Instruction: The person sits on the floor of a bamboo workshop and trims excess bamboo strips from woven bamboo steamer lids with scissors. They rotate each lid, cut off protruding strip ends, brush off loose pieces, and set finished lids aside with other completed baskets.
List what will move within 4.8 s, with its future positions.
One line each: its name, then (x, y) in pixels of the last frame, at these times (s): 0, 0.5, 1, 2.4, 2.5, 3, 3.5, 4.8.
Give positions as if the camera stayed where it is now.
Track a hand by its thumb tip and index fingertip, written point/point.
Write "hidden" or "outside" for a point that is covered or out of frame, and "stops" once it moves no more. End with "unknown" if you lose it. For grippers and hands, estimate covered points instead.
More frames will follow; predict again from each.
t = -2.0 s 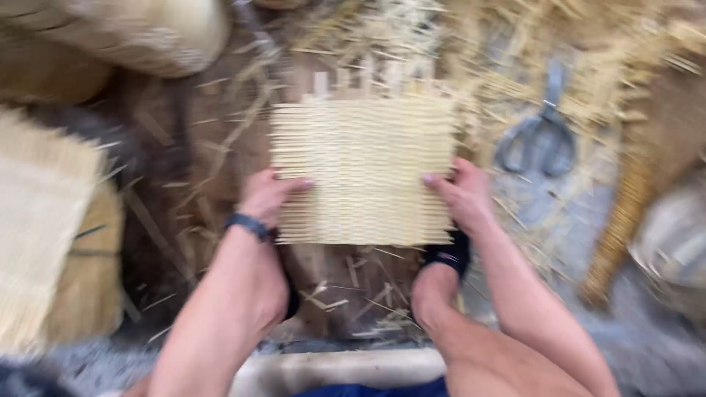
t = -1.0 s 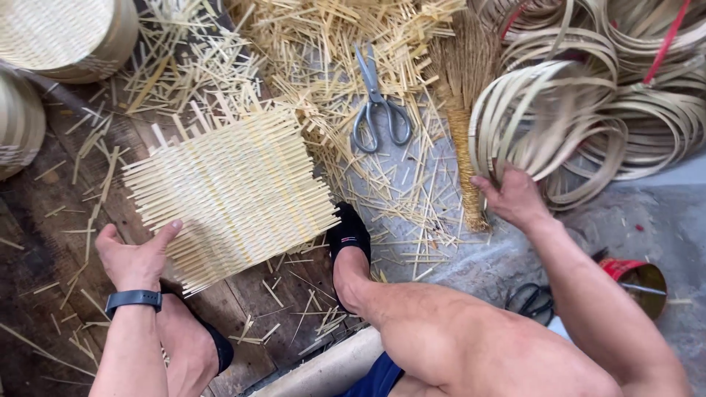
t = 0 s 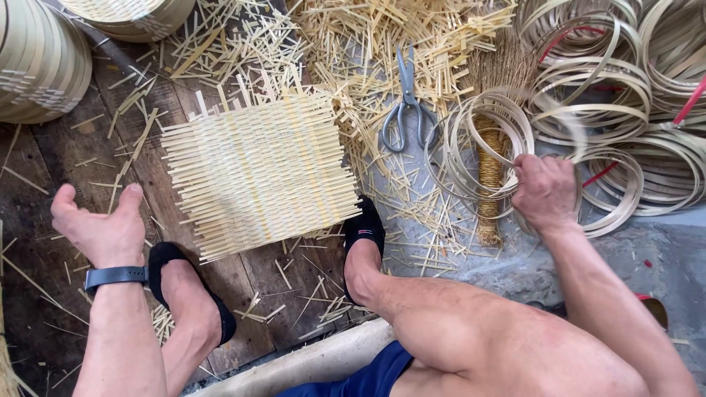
woven bamboo mat: (261, 172) (261, 172) (261, 172) (261, 172) (261, 172) (261, 172) (242, 144) (234, 136)
thin bamboo hoop: (529, 138) (374, 148) (292, 160) (270, 170) (270, 173) (264, 175) (253, 151) (238, 137)
left hand: (135, 190)/(66, 186) (257, 117)/(289, 116) (193, 146)/(208, 164) (220, 190)/(214, 189) (220, 192)/(213, 190) (212, 193)/(205, 194) (221, 114)/(219, 106) (249, 186)/(251, 169)
right hand: (514, 167)/(516, 167) (427, 59)/(419, 73) (351, 87)/(357, 119) (316, 143)/(319, 135) (315, 144)/(318, 137) (308, 148)/(313, 142) (243, 212)/(221, 184) (406, 135)/(407, 140)

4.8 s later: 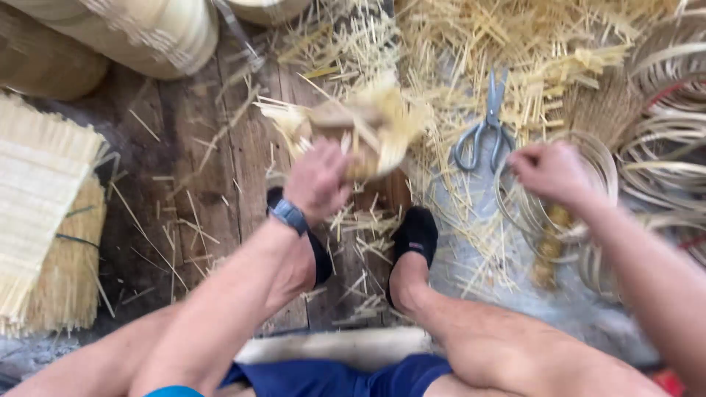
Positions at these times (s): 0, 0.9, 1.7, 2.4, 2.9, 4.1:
woven bamboo mat: (347, 130) (349, 183) (358, 174) (346, 171) stops
thin bamboo hoop: (351, 132) (350, 173) (361, 166) (354, 162) stops
large grey metal scissors: (491, 121) (491, 157) (409, 149) (434, 147) (414, 148) (400, 144)
round wooden mold with handle: (349, 127) (352, 172) (362, 167) (353, 166) stops
left hand: (343, 178)/(352, 164) (362, 197)/(367, 161) (362, 188)/(357, 136) (380, 171)/(337, 136) (379, 184)/(362, 147) (362, 190)/(345, 137)
right hand: (513, 167)/(511, 171) (463, 183)/(475, 180) (424, 159)/(440, 152) (437, 167)/(462, 150) (422, 160)/(444, 151) (415, 159)/(435, 148)

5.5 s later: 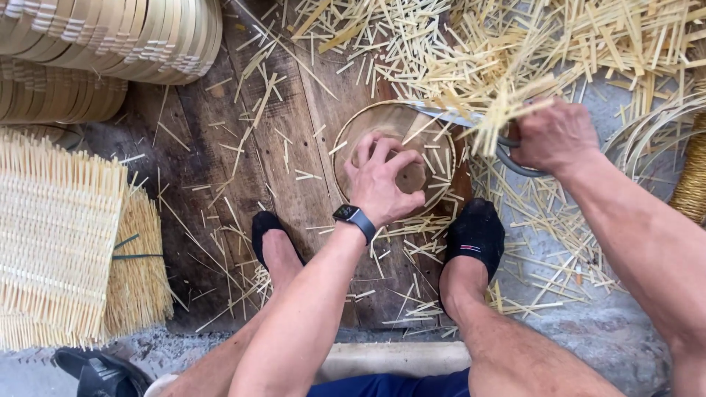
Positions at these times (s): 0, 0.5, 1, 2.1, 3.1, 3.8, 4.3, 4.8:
woven bamboo mat: (394, 162) (391, 163) (391, 167) (414, 167) (400, 153) (373, 161) (364, 94) hidden
thin bamboo hoop: (394, 162) (391, 163) (391, 167) (414, 167) (400, 152) (373, 161) (364, 94) hidden
large grey metal scissors: (481, 122) (475, 119) (514, 95) (513, 117) stops
round wooden mold with handle: (394, 162) (391, 163) (392, 167) (413, 166) (401, 149) (549, 165) (539, 170) (536, 175)
left hand: (417, 195)/(416, 163) (418, 197)/(414, 169) (392, 160)/(375, 128) (355, 150)/(352, 150) (365, 199)/(350, 175) (318, 130)/(323, 132) (373, 174)/(383, 149) outside
right hand: (509, 138)/(529, 128) (505, 133)/(523, 110) (529, 118)/(538, 121) (469, 173)/(475, 166) (455, 176)/(475, 160) (607, 185)/(555, 140) (579, 178)/(555, 159) (578, 180)/(556, 158)

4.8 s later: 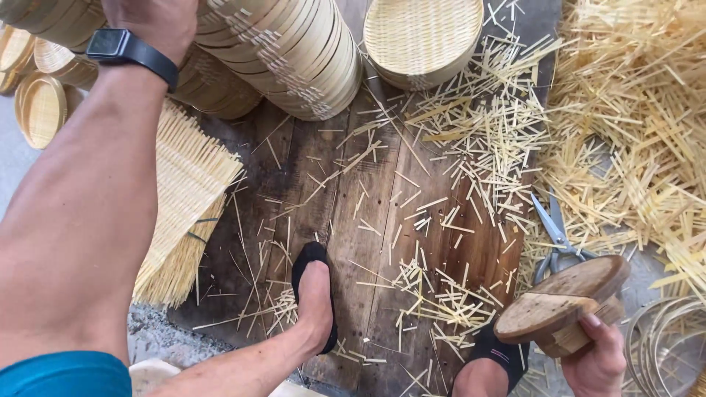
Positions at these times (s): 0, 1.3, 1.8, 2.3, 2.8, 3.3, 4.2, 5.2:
woven bamboo mat: (182, 182) (182, 182) (182, 182) (182, 182) (136, 147) (450, 242) (471, 232) (471, 232)
thin bamboo hoop: hidden hidden hidden hidden hidden hidden outside (528, 258)
round wooden mold with handle: (563, 300) (462, 246) (464, 250) (469, 243) (459, 236) hidden hidden hidden
right hand: (596, 318)/(579, 295) (504, 276)/(489, 280) (504, 281)/(490, 280) (505, 276)/(492, 278) (521, 274)/(517, 271) (497, 262)/(502, 250) outside (678, 253)/(639, 271)

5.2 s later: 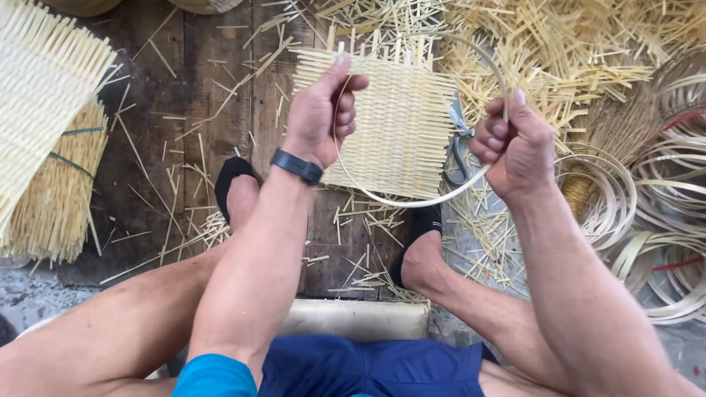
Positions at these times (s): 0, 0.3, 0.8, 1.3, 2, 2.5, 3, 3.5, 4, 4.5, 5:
woven bamboo mat: (377, 127) (377, 127) (377, 127) (377, 127) (377, 127) (377, 127) (377, 127) (348, 119) (345, 130) (358, 151) (347, 124)
thin bamboo hoop: (420, 119) (404, 82) (402, 96) (383, 114) (362, 132) (365, 130) (363, 128) (347, 134) (347, 134) (357, 154) (341, 130)
large grey metal scissors: (460, 138) (460, 138) (460, 138) (460, 138) (460, 138) (460, 138) (460, 138) (460, 138) (460, 138) (460, 138) (428, 138)
left hand: (337, 58)/(350, 88) (422, 150)/(415, 150) (302, 78)/(322, 106) (287, 79)/(303, 100) (307, 121)/(305, 106) (309, 121)/(303, 115) (311, 126)/(304, 123) (333, 97)/(329, 87) (342, 100)/(349, 101) (365, 111)/(359, 99) (316, 181)/(328, 166)
right hand: (518, 91)/(495, 114) (494, 85)/(454, 89) (497, 86)/(478, 103) (469, 97)/(452, 114) (414, 134)/(421, 133) (421, 130)/(427, 125) (418, 138)/(421, 135) (329, 189)/(337, 140) (354, 135)/(349, 114) (431, 89)/(421, 91) (445, 177)/(457, 162)

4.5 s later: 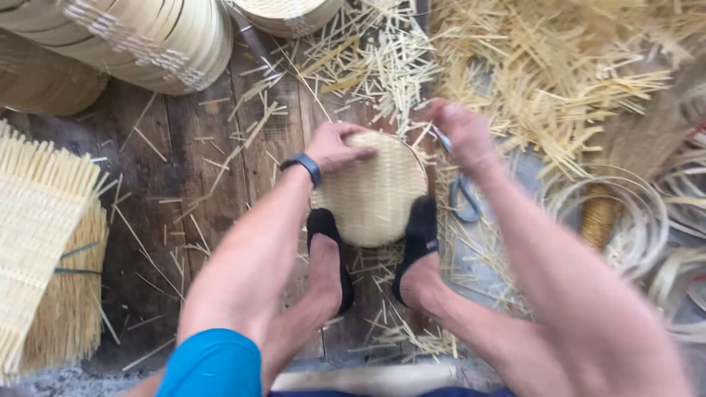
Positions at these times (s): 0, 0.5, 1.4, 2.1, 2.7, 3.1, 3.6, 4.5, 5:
woven bamboo mat: (371, 187) (358, 165) (369, 162) (375, 172) (368, 168) (369, 173) (370, 166) (374, 165) (376, 170)
thin bamboo hoop: (371, 189) (351, 165) (362, 168) (366, 180) (362, 176) (365, 183) stops
large grey metal scissors: (457, 176) (448, 149) (436, 167) (431, 159) (408, 151) (415, 154) (431, 152) (431, 162) (424, 166)
round wooden mold with handle: hidden (350, 163) (364, 167) (366, 181) stops
left hand: (374, 141)/(367, 127) (332, 219)/(342, 203) (377, 185)/(347, 136) (361, 196)/(383, 145) (385, 198)/(396, 172) (374, 211)/(398, 195) (384, 189)/(333, 147) (371, 203)/(370, 145) (361, 207)/(388, 156)
right hand: (444, 110)/(432, 111) (471, 191)/(483, 172) (435, 188)/(459, 168) (449, 163)/(464, 162) (435, 160)/(447, 153) (440, 164)/(452, 155) (438, 171)/(467, 153) (441, 163)/(458, 168) (444, 162)/(456, 162)

